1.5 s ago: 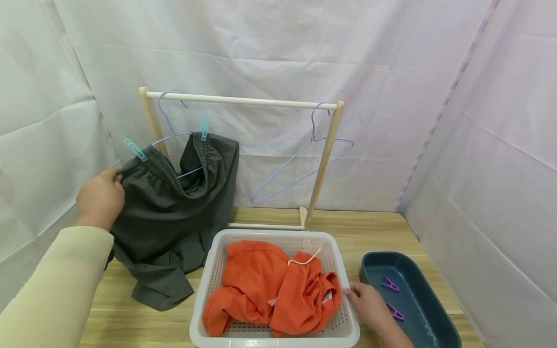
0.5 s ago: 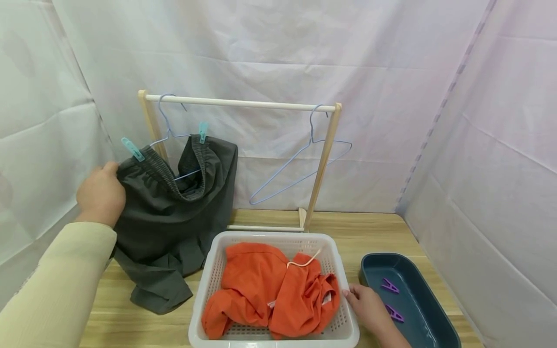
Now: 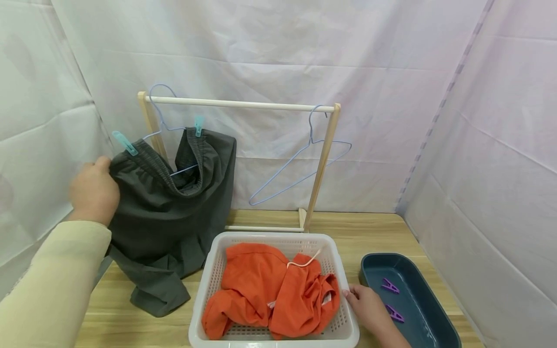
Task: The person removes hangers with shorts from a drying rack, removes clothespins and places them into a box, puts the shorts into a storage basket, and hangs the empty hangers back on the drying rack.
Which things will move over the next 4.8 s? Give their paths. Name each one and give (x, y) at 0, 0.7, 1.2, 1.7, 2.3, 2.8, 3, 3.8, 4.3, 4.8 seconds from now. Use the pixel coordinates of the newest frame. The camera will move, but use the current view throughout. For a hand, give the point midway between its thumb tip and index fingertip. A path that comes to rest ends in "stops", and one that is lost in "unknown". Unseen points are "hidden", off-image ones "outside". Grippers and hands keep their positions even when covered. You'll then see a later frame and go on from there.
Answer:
dark gray shorts: (171, 215) (168, 213) (166, 218) (164, 226) (164, 238) (162, 252) (162, 254) (159, 261) (160, 262) (166, 262)
light blue wire hanger: (164, 130) (158, 125) (154, 130) (155, 144) (164, 163) (167, 181) (168, 187) (170, 206) (173, 203) (176, 198)
teal clothespin: (198, 126) (195, 119) (193, 124) (194, 137) (205, 158) (209, 177) (211, 183) (218, 203) (224, 202) (231, 198)
teal clothespin: (124, 143) (118, 141) (113, 149) (111, 161) (117, 177) (118, 193) (119, 198) (116, 215) (115, 211) (116, 204)
left hand: (101, 168) (96, 171) (89, 181) (85, 191) (89, 204) (87, 218) (87, 220) (81, 233) (81, 229) (83, 223)

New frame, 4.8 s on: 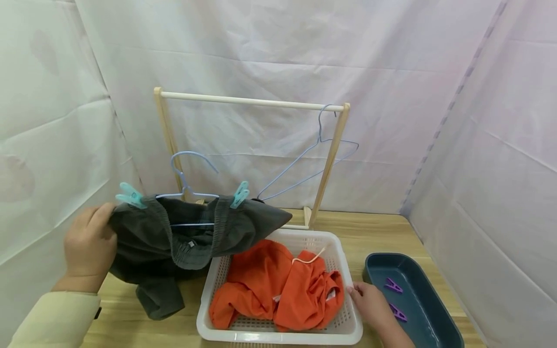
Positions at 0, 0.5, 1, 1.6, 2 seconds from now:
dark gray shorts: (178, 254) (186, 255) (206, 248) (236, 243) (254, 240)
light blue wire hanger: (187, 192) (191, 188) (207, 174) (236, 160) (253, 153)
teal clothespin: (240, 194) (250, 194) (268, 182) (297, 170) (315, 165)
teal clothespin: (131, 196) (132, 189) (146, 175) (179, 159) (198, 154)
left hand: (99, 214) (103, 206) (121, 192) (156, 178) (176, 172)

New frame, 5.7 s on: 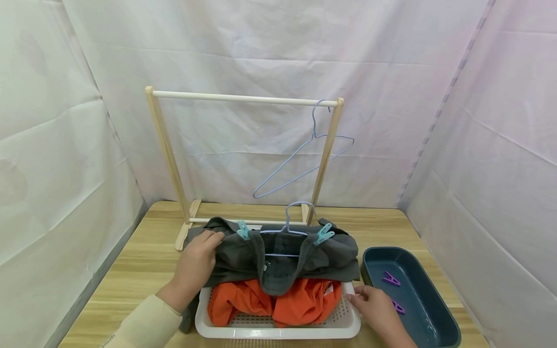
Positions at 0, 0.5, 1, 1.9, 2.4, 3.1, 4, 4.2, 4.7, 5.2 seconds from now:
light blue wire hanger: (286, 230) (291, 239) (290, 249) (284, 246) (283, 241) stops
teal clothespin: (324, 234) (328, 242) (327, 248) (320, 243) stops
teal clothespin: (243, 231) (249, 241) (247, 252) (242, 255) (244, 249) stops
left hand: (217, 240) (224, 251) (225, 260) stops
right hand: (351, 298) (352, 299) (351, 298) (351, 298) (357, 287) (346, 248) (323, 232) (322, 231) (323, 234) (325, 235)

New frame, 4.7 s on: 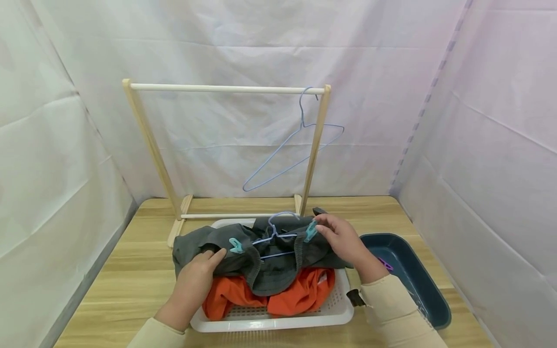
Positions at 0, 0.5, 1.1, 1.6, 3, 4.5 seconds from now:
teal clothespin: (311, 231) (311, 231) (312, 230) (313, 233) (348, 230) (376, 243)
right hand: (315, 224) (317, 225) (316, 227) (314, 232) (346, 227) (374, 245)

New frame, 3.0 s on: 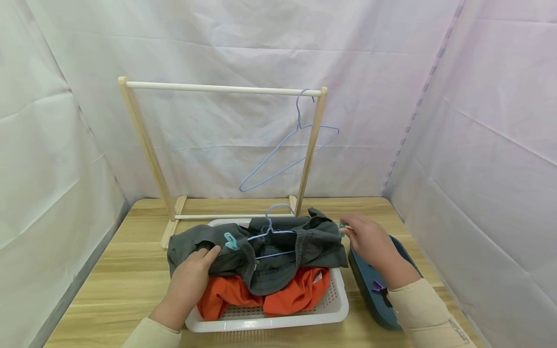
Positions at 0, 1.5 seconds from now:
teal clothespin: (344, 229) (370, 242)
right hand: (342, 227) (368, 244)

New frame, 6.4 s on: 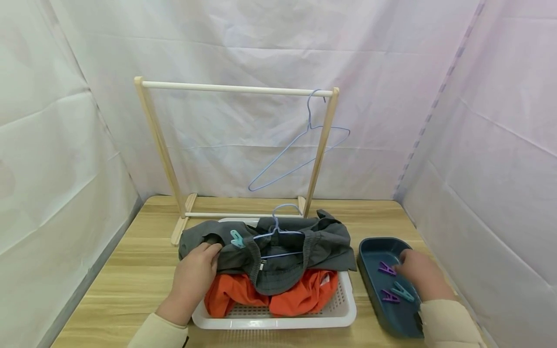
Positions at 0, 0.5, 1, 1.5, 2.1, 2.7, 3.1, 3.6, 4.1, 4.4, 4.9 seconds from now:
dark gray shorts: (268, 263) (268, 263) (269, 264) (268, 264) (262, 265) (261, 270) (261, 270) (260, 273) stops
right hand: (400, 268) (386, 249) (350, 247) (303, 254) (259, 248) (243, 243) (236, 242) stops

